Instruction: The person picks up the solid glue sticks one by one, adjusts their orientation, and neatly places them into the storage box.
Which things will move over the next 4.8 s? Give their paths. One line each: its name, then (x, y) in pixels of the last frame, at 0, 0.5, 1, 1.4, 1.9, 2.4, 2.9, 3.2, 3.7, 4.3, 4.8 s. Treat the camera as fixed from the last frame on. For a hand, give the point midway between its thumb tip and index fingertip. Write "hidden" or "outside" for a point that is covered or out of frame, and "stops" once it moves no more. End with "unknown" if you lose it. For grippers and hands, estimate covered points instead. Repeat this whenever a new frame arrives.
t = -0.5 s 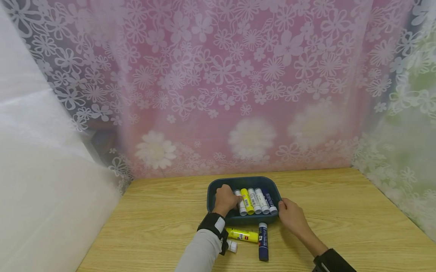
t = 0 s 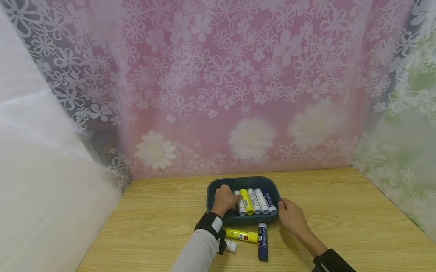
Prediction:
yellow glue stick: (242, 235) (242, 235) (242, 235) (242, 235) (242, 235) (243, 236) (243, 235) (243, 235) (244, 232) (248, 225) (246, 203)
left hand: (241, 198) (241, 197) (256, 192) (262, 216) (255, 234) (249, 237) (248, 237) (248, 236) (252, 234) (258, 228) (255, 205)

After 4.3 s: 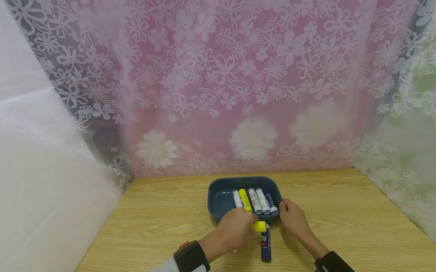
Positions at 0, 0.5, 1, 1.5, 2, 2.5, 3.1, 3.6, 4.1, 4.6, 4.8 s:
yellow glue stick: (249, 225) (247, 203) (235, 185) (230, 187) (232, 197) (234, 201) stops
left hand: (259, 228) (256, 205) (245, 184) (236, 183) (235, 191) (238, 195) (239, 196) (237, 195) (237, 193) (237, 192) (243, 190)

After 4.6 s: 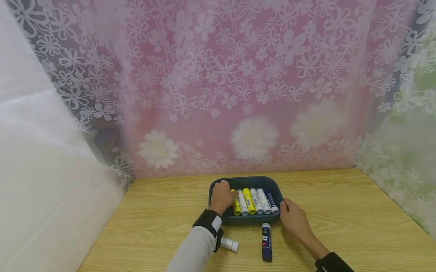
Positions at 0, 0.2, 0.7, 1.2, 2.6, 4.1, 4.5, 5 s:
dark blue glue stick: (267, 242) (267, 242) (267, 242) (267, 242) (265, 243) (254, 217) (249, 211) (247, 210)
left hand: (238, 193) (243, 190) (274, 201) (275, 222) (269, 242) (261, 215) (256, 209) (253, 212)

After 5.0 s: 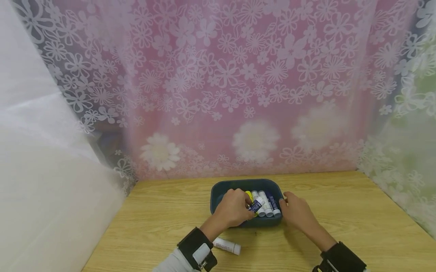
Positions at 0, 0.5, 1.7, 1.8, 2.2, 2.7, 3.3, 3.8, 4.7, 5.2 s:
dark blue glue stick: (249, 212) (246, 209) hidden hidden hidden hidden hidden (247, 206) (252, 203) (256, 198)
left hand: (254, 214) (254, 209) (254, 207) (255, 208) (254, 209) (255, 211) (256, 213) (257, 211) (256, 201) (250, 188)
right hand: (284, 197) (260, 197) (257, 209) (257, 210) (255, 211) (255, 212) (257, 210) (257, 209) (257, 204) (259, 201)

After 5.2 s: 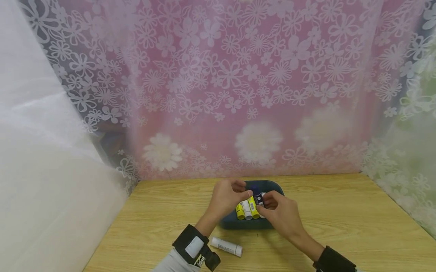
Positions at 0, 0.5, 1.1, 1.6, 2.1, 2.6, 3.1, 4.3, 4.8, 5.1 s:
dark blue glue stick: (258, 199) (254, 200) (254, 203) (253, 201) (251, 200) (251, 199) (249, 199) (240, 194) stops
left hand: (252, 189) (257, 191) (258, 194) (255, 191) (253, 188) (254, 191) (254, 195) (244, 188) stops
right hand: (261, 203) (256, 203) (256, 205) (255, 204) (253, 208) (252, 208) (252, 209) (282, 187) (287, 205) (287, 206)

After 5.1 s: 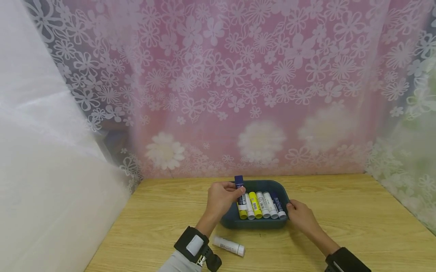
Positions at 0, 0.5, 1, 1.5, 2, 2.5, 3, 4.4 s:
dark blue glue stick: (240, 193) (234, 182) (233, 197) (234, 202) stops
left hand: (245, 187) (240, 179) (238, 194) stops

